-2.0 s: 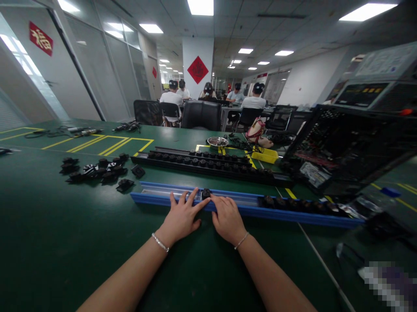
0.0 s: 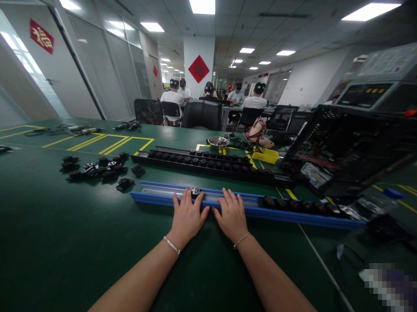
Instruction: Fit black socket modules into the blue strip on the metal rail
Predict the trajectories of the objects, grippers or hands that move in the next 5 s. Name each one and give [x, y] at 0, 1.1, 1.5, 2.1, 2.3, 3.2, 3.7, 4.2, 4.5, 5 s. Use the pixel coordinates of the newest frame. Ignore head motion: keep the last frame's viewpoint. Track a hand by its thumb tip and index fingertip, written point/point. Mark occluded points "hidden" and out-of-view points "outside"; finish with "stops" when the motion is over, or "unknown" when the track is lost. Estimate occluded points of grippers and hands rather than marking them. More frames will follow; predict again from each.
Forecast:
black socket module: [195, 192] [186, 191] [184, 191] [182, 191] [182, 190] [177, 189] [177, 189] [173, 189] [168, 188] [162, 188]
left hand: [207, 207]/[202, 193] [196, 203]/[193, 191] [193, 201]/[191, 190] [190, 199]/[189, 190] [189, 199]/[188, 190] [183, 197]/[183, 189] [183, 197]/[184, 189] [178, 195]/[179, 188] [174, 193]/[175, 187] [168, 192]/[168, 187]

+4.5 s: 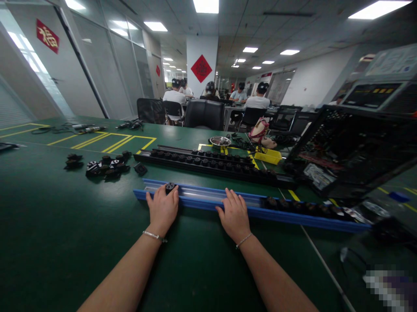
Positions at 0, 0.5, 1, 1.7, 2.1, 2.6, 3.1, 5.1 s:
black socket module: [170, 187] [164, 187] [159, 186] [153, 185] [149, 184] [146, 184] [143, 184] [116, 190]
left hand: [177, 192]/[177, 186] [170, 191]/[170, 186] [165, 189]/[166, 185] [159, 188]/[161, 184] [156, 187]/[157, 183] [152, 187]/[153, 182] [150, 186]/[151, 182] [124, 185]/[113, 190]

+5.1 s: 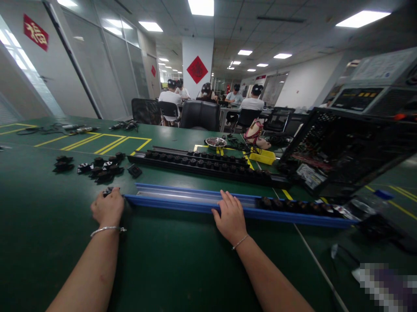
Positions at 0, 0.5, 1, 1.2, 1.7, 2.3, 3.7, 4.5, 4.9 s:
black socket module: [264, 203] [264, 203] hidden hidden hidden [256, 199] [242, 199] [238, 199] [237, 200]
left hand: [117, 187]/[105, 193] [119, 188]/[113, 193] [175, 195]/[175, 184] [181, 199]/[181, 189] [181, 200]/[182, 189] [181, 200]/[181, 190] [181, 199]/[181, 190] [183, 202]/[183, 190] [183, 202]/[185, 191]
right hand: [215, 209]/[216, 207] [234, 199]/[235, 193] [254, 199]/[257, 191] [258, 200]/[258, 191] [259, 201]/[254, 191] [254, 200]/[255, 191] [238, 199]/[246, 194] [233, 197]/[241, 200] [233, 199]/[239, 200]

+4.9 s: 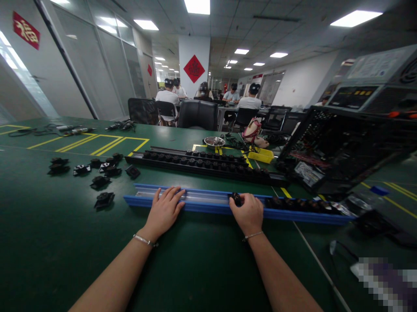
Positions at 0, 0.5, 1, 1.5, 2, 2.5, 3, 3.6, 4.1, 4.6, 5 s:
black socket module: [237, 199] [230, 199] [230, 199] [227, 198] [225, 198] [218, 197] [215, 196] [210, 196] [205, 195] [201, 195] [199, 195]
left hand: [183, 203]/[185, 192] [186, 206]/[191, 194] [191, 213]/[199, 198] [192, 217]/[202, 201] unknown
right hand: [232, 198]/[239, 199] [228, 198]/[234, 201] [227, 198]/[233, 200] [225, 198]/[231, 200] [224, 199]/[228, 200] [223, 202]/[221, 200] [221, 203]/[218, 201] [216, 206]/[213, 199] [211, 210]/[209, 199] [207, 213]/[207, 199] [206, 214]/[204, 200]

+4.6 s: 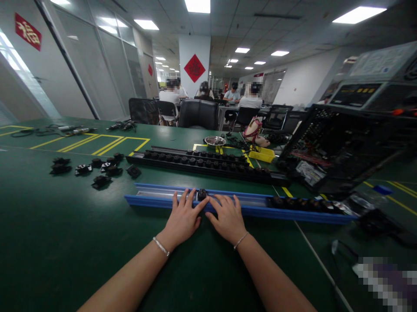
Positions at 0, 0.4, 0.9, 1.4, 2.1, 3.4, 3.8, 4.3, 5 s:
black socket module: [202, 194] [199, 194] [197, 194] [191, 193] [182, 192] [163, 189] [157, 188] [153, 187] [147, 187]
left hand: [199, 216]/[208, 198] [203, 214]/[207, 193] [201, 211]/[203, 195] [200, 208]/[199, 194] [191, 201]/[189, 191] [171, 193]/[171, 189] [163, 192]/[165, 188] [159, 192]/[161, 188] [154, 189]/[155, 187]
right hand: [208, 212]/[208, 199] [206, 213]/[205, 199] [209, 211]/[209, 201] [213, 208]/[211, 203] [214, 207]/[213, 204] stops

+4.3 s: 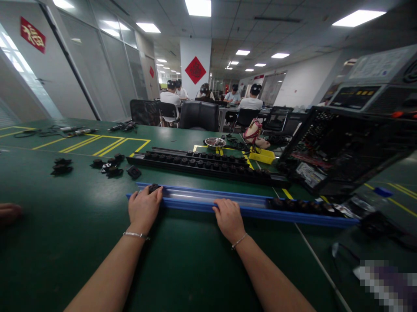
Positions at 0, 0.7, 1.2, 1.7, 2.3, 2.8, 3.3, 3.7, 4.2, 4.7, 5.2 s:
black socket module: [153, 188] [147, 188] [143, 187] [139, 187] [135, 186] [131, 186] [126, 186] [119, 190] [109, 195] [111, 198] [111, 198]
left hand: [159, 193]/[161, 189] [154, 190]/[155, 188] [150, 189]/[150, 189] [146, 188]/[147, 187] [142, 188]/[143, 186] [138, 186]/[140, 186] [134, 187]/[137, 186] unknown
right hand: [215, 206]/[214, 205] [215, 206]/[214, 205] [215, 206]/[214, 205] [215, 206]/[214, 205] [215, 207]/[213, 205] [215, 207]/[213, 205] [215, 207]/[214, 205] [216, 206]/[214, 205] [221, 205]/[221, 203] [269, 200]/[272, 192] [272, 201]/[270, 194]

